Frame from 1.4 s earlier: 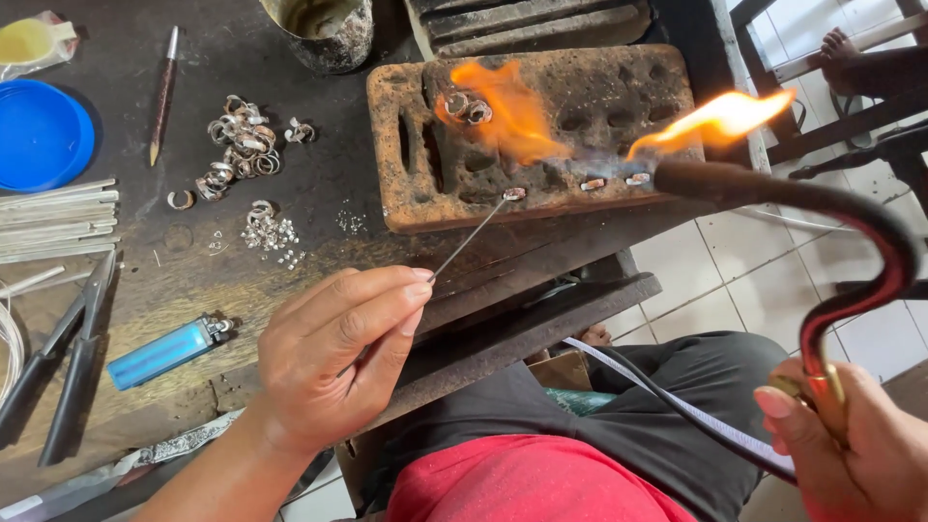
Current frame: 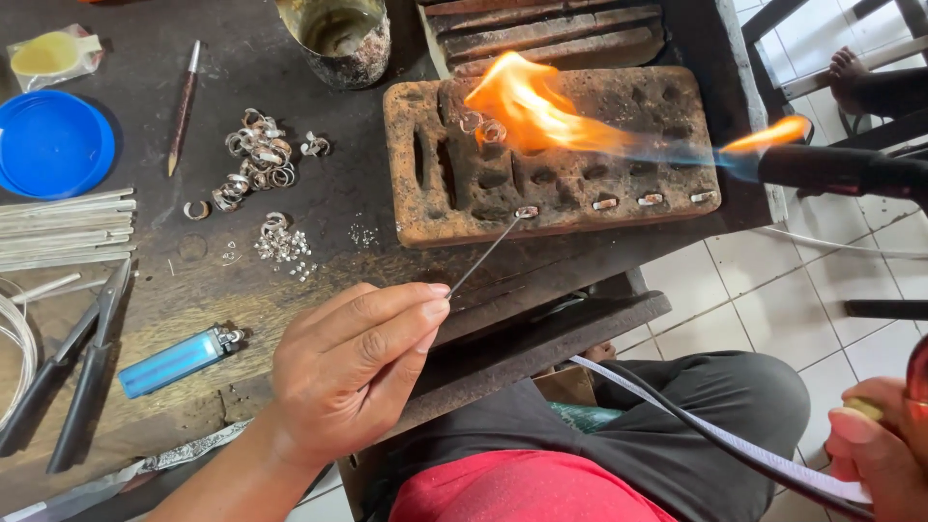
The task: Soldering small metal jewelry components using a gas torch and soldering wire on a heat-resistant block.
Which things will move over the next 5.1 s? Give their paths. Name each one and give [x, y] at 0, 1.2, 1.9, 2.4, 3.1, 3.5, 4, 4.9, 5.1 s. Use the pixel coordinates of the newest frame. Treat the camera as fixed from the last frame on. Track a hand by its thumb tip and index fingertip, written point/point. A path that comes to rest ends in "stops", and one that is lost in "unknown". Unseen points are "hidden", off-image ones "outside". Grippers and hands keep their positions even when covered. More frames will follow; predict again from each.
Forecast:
gas torch with curved neck: [906, 180] [824, 297] [904, 258] [818, 294] [809, 289] [862, 284] [840, 285] [907, 224] [818, 296]
right hand: [841, 409]/[839, 403] [765, 419]/[767, 409] [787, 411]/[789, 418] [754, 420]/[759, 407] [751, 416]/[756, 406] [764, 415]/[767, 421] [760, 412]/[763, 406] [801, 414]/[800, 426] [755, 417]/[762, 406]

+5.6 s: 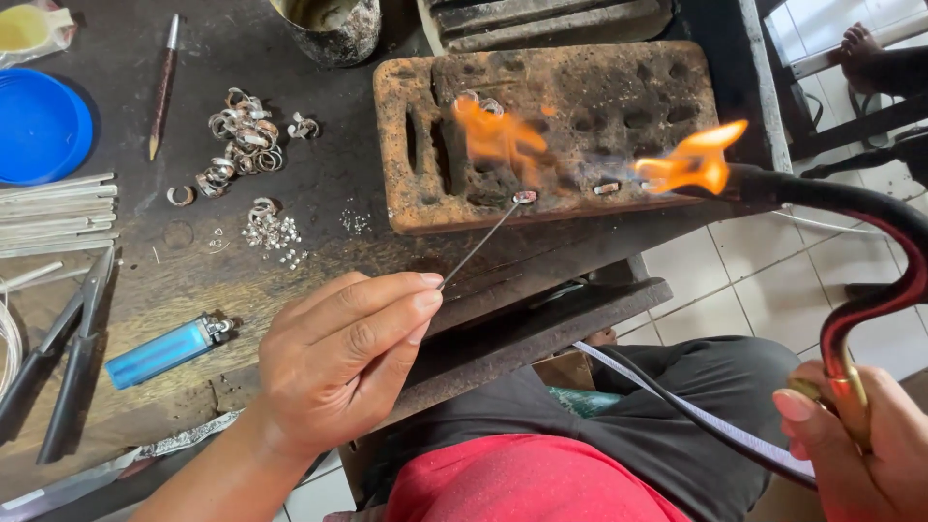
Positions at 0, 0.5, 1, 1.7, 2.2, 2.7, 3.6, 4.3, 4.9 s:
gas torch with curved neck: [914, 244] [846, 274] [815, 280] [909, 254] [804, 278] [856, 273] [878, 271] [804, 281] [813, 277]
right hand: [789, 397]/[787, 407] [762, 403]/[766, 401] [753, 407]/[756, 396] [785, 394]/[785, 407] [749, 401]/[758, 394] [764, 400]/[769, 390] [774, 398]/[772, 400] [756, 407]/[760, 390] [758, 406]/[763, 394]

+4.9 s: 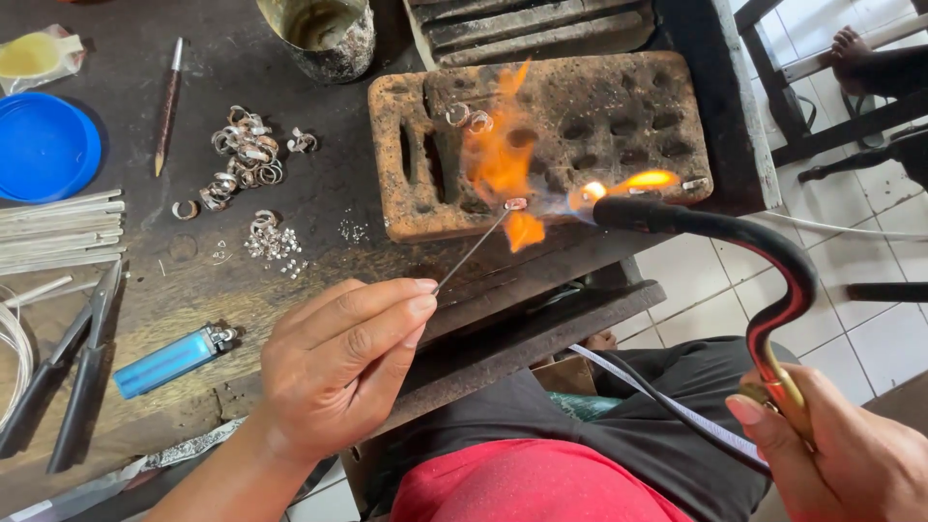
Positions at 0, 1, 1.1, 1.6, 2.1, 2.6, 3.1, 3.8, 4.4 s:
gas torch with curved neck: [800, 276] [792, 275] [793, 274] [793, 276] [796, 276] [862, 259] [801, 280] [894, 234] [878, 258]
right hand: [751, 403]/[756, 393] [741, 403]/[749, 389] [740, 401]/[749, 388] [742, 395]/[748, 382] [744, 395]/[750, 385] [759, 392]/[759, 400] [744, 406]/[747, 396] [772, 394]/[774, 399] [753, 389]/[752, 399]

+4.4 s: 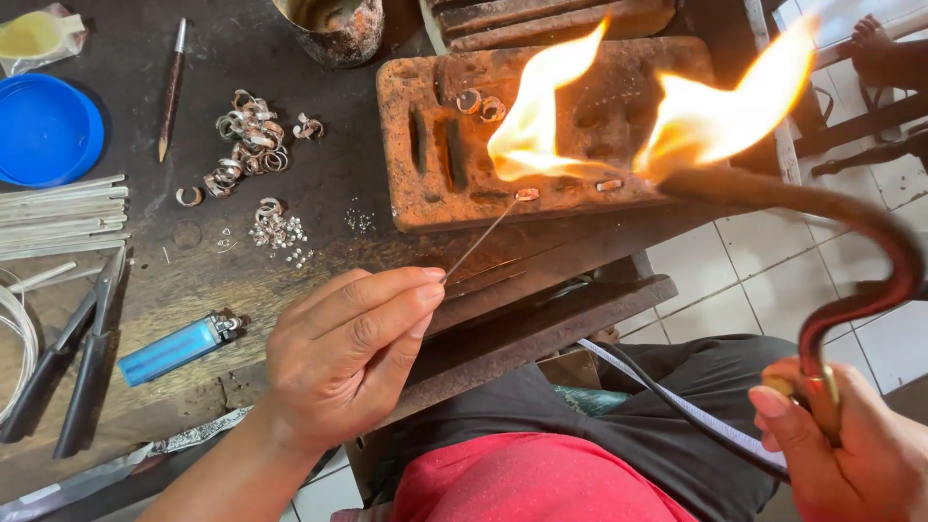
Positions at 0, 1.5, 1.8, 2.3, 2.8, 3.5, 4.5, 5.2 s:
gas torch with curved neck: [903, 254] [921, 271] [922, 269] [919, 264] outside [893, 202] [897, 220] [866, 236]
thin soldering wire: [480, 239] [505, 228] [453, 150] [429, 147] [496, 195] [570, 248] [594, 242] [592, 238]
small silver ring: [526, 194] [521, 170] [473, 94] stops
left hand: [424, 309]/[438, 295] [475, 309]/[482, 287] [414, 216]/[431, 193] [420, 158]/[438, 143] [432, 272]/[438, 247] [523, 319]/[537, 302] [559, 322]/[563, 307] [559, 320]/[562, 301]
right hand: [767, 386]/[764, 397] [802, 334]/[792, 346] [803, 335]/[793, 344] [800, 334]/[787, 343] [829, 352]/[820, 371] [835, 368]/[866, 401] [829, 366]/[833, 368] [813, 369]/[811, 364]

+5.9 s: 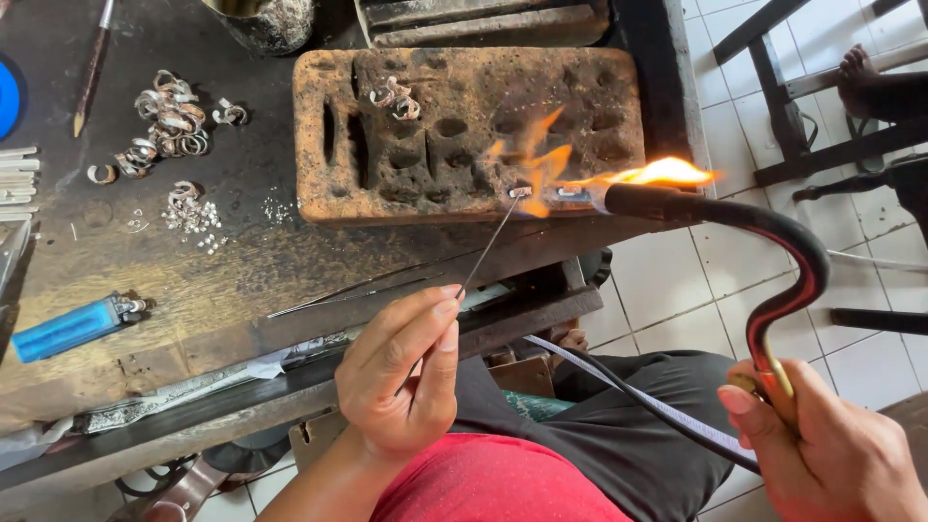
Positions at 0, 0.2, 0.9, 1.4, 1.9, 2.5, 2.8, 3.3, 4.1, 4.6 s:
gas torch with curved neck: [812, 261] [808, 259] [886, 251] [827, 266] [841, 266] [903, 252] [811, 269] [905, 257] [884, 259] [813, 266]
right hand: [737, 399]/[743, 387] [738, 398]/[745, 396] [763, 392]/[764, 425] [741, 406]/[749, 415] [747, 410]/[770, 430] [764, 396]/[763, 413] [739, 408]/[751, 412] [769, 395]/[764, 424] [761, 397]/[762, 422] [740, 403]/[745, 411]

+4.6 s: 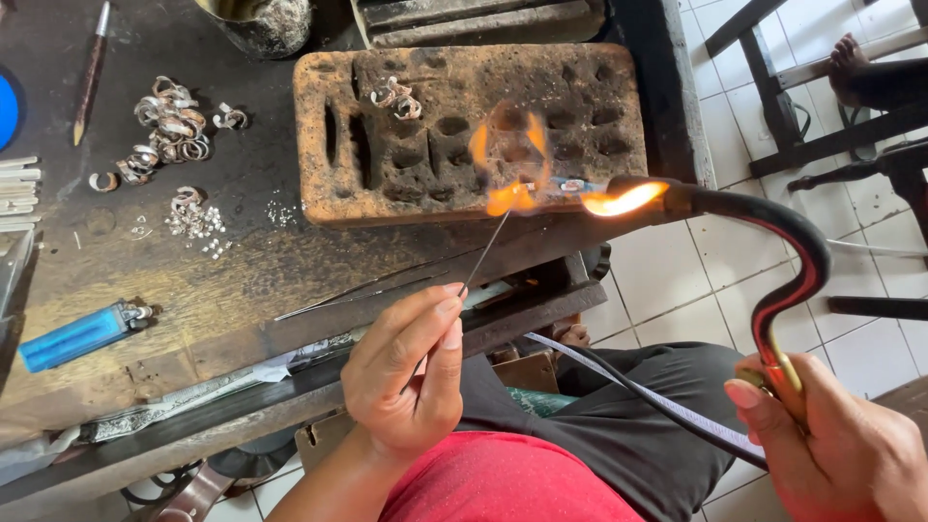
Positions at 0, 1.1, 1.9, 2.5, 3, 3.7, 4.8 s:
gas torch with curved neck: [813, 254] [922, 296] [812, 256] [815, 245] [798, 252] [793, 264] [803, 253]
right hand: [746, 391]/[751, 399] [819, 387]/[818, 384] [757, 402]/[761, 402] [755, 404]/[767, 407] [739, 411]/[764, 429] [737, 416]/[758, 432] [742, 409]/[751, 404]

